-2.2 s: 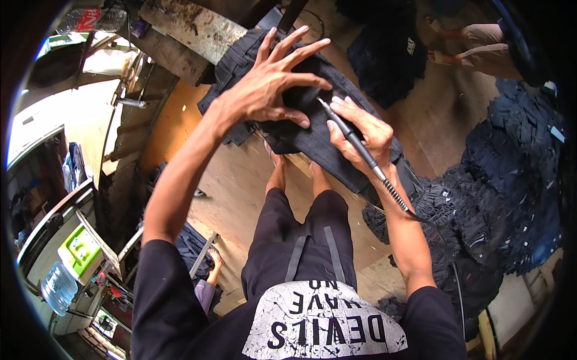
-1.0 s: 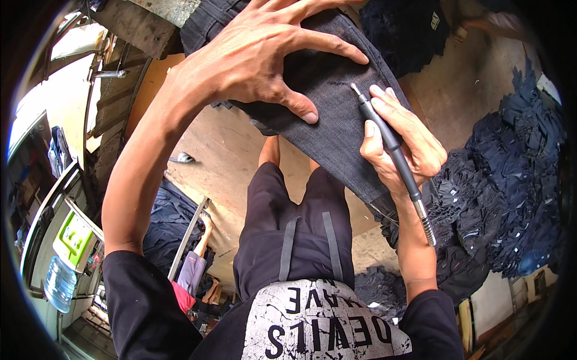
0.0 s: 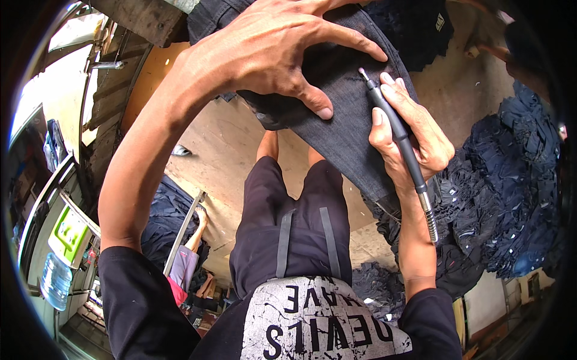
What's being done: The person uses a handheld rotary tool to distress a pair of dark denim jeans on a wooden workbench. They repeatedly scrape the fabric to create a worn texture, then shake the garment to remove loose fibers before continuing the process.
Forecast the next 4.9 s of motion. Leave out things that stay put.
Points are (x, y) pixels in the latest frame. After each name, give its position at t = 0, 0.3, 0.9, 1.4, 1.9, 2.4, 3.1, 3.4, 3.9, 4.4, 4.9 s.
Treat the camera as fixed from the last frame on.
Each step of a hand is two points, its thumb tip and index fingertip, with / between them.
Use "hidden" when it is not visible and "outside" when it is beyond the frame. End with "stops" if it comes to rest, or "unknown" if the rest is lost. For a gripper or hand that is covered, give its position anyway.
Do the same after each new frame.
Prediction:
black handheld rotary tool: (397, 129) (398, 134) (397, 142) (427, 141) (438, 163) (469, 227) (398, 163) (402, 162) (375, 147) (362, 154) (363, 156)
dark denim shorts: (329, 88) (331, 89) (334, 91) (337, 97) (328, 76) (430, 197) (352, 98) (366, 116) (321, 72) (337, 81) (343, 82)
left hand: (325, 108)/(381, 57) (326, 110)/(377, 55) (327, 109)/(375, 55) (337, 105)/(383, 45) (228, 53)/(215, 17) (403, 167)/(392, 155) (320, 101)/(262, 45) (333, 114)/(342, 79) (306, 76)/(291, 16) (311, 122)/(337, 64) (306, 121)/(339, 66)
right hand: (377, 109)/(384, 85) (386, 116)/(387, 89) (384, 124)/(386, 99) (425, 125)/(424, 101) (421, 145)/(441, 143) (485, 202)/(488, 202) (359, 147)/(398, 135) (350, 146)/(406, 132) (351, 112)/(360, 95) (341, 126)/(343, 109) (338, 132)/(338, 112)

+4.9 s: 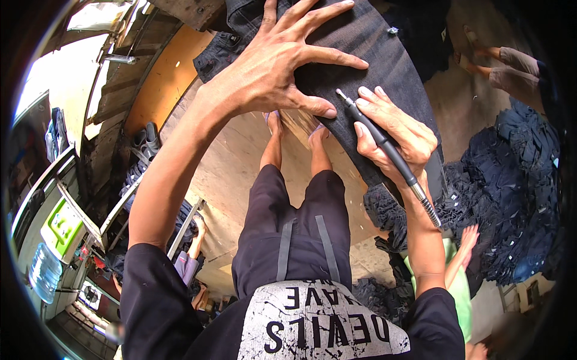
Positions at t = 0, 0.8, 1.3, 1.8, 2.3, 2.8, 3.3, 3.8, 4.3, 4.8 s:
black handheld rotary tool: (382, 142) (393, 142) (383, 126) (385, 134) (386, 142) (386, 150) (444, 187) (441, 196) (460, 277) (368, 240)
dark denim shorts: (365, 76) (370, 82) (366, 77) (359, 82) (357, 77) (354, 72) (351, 67) (388, 122) (427, 230) (230, 98)
left hand: (330, 111)/(361, 63) (335, 123)/(364, 68) (333, 116)/(364, 63) (336, 122)/(369, 64) unknown
right hand: (359, 121)/(361, 102) (382, 123)/(381, 102) (365, 108)/(369, 87) (374, 117)/(371, 92) (372, 127)/(372, 104) (375, 132)/(372, 111) (445, 154)/(448, 145) (453, 175)/(454, 174) (466, 262)/(469, 264) (360, 218)/(367, 217)

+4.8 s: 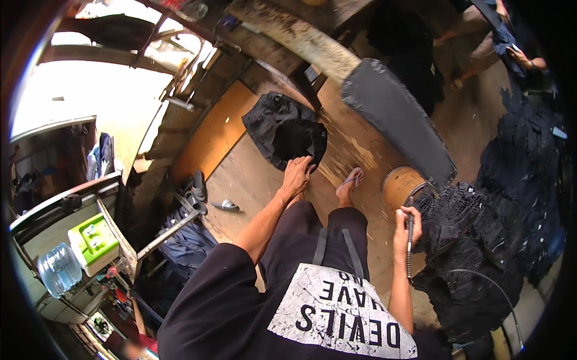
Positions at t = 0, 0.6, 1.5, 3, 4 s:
black handheld rotary tool: (410, 229) (388, 250) (457, 238) (432, 151) (440, 146)
dark denim shorts: (290, 137) (267, 123) (283, 129) stops
dark denim shorts: hidden hidden (460, 213) (390, 122) (382, 110)
left hand: (314, 165)/(310, 162) (253, 133)/(239, 115) (441, 199)/(453, 194) (364, 76)/(376, 87) (344, 61)/(341, 45)
right hand: (400, 213)/(405, 210) (379, 224)/(383, 223) (457, 222)/(467, 227) (420, 129)/(440, 130) (436, 119)/(435, 114)

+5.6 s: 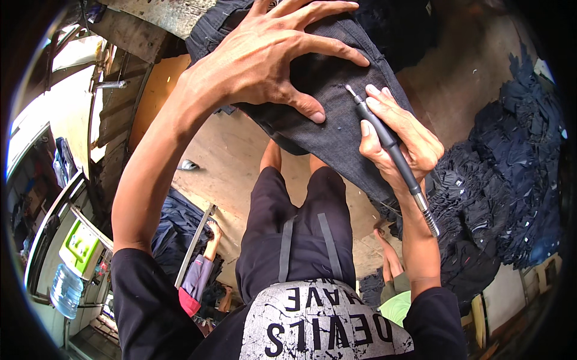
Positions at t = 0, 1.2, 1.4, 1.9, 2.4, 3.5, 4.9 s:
black handheld rotary tool: (386, 139) (382, 120) (383, 124) (384, 130) (387, 140) (452, 212) (339, 114)
dark denim shorts: (325, 99) (319, 89) (320, 90) (322, 90) (323, 92) (394, 156) (294, 52)
left hand: (321, 113)/(362, 59) (318, 106)/(362, 52) (319, 106)/(362, 53) (320, 109)/(363, 55) (320, 110)/(359, 56) (329, 123)/(314, 109) (243, 5)/outside
right hand: (366, 116)/(371, 94) (365, 102)/(367, 79) (370, 106)/(368, 80) (371, 116)/(371, 90) (375, 121)/(373, 101) (466, 184)/(469, 181) (298, 78)/(330, 63)

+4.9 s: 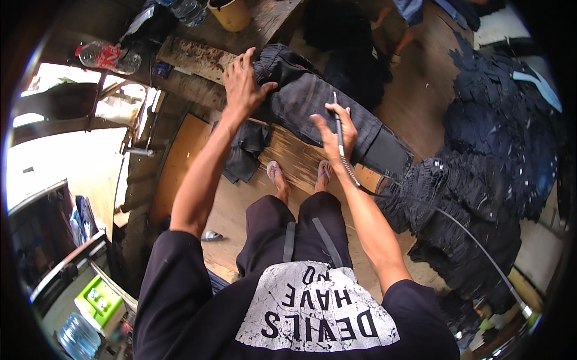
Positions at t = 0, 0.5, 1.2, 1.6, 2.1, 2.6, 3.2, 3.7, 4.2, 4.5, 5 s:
black handheld rotary tool: (340, 131) (349, 140) (345, 143) (348, 141) (347, 135) (342, 136) (347, 142) (347, 144) (388, 130) (393, 149) (440, 186)
dark denim shorts: (311, 106) (320, 106) (321, 114) (322, 113) (322, 112) (318, 114) (320, 114) (321, 115) (315, 111) (316, 109) (380, 159)
left hand: (281, 83)/(259, 56) (314, 137)/(315, 115) (314, 139)/(320, 109) (315, 139)/(320, 110) (314, 139)/(320, 109) (315, 139)/(321, 108) (315, 139)/(320, 110) (316, 140)/(321, 110) (287, 106)/(274, 81) (277, 78)/(239, 71) (377, 139)/(352, 114)
right hand: (316, 118)/(329, 108) (331, 134)/(329, 124) (330, 137)/(326, 128) (337, 136)/(332, 124) (337, 130)/(330, 118) (330, 131)/(325, 120) (336, 138)/(330, 126) (338, 139)/(331, 128) (384, 120)/(375, 113) (374, 134)/(385, 125) (443, 165)/(444, 161)

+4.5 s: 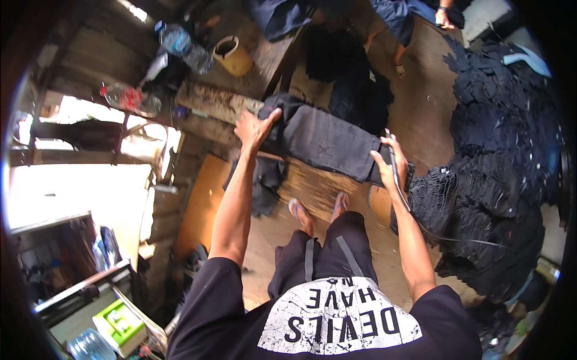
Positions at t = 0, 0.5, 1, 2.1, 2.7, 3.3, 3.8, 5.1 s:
black handheld rotary tool: (393, 162) (447, 190) (434, 223) (386, 249) (442, 214) (437, 218) (333, 166) (378, 145)
dark denim shorts: (320, 138) (386, 175) (377, 213) (255, 187) stops
dark denim shorts: hidden hidden hidden hidden (438, 195) (450, 198) (358, 154) (319, 144)
left hand: (282, 114)/(249, 111) (377, 156)/(353, 138) (346, 197)/(337, 191) (256, 229)/(253, 222) (369, 208)/(378, 201) (423, 177)/(434, 173) (307, 119)/(322, 111) (280, 105)/(276, 94)
right hand: (374, 151)/(382, 141) (446, 169)/(446, 165) (428, 207)/(429, 203) (375, 227)/(378, 225) (437, 199)/(449, 200) (428, 205)/(440, 202) (317, 162)/(331, 153) (360, 129)/(370, 123)

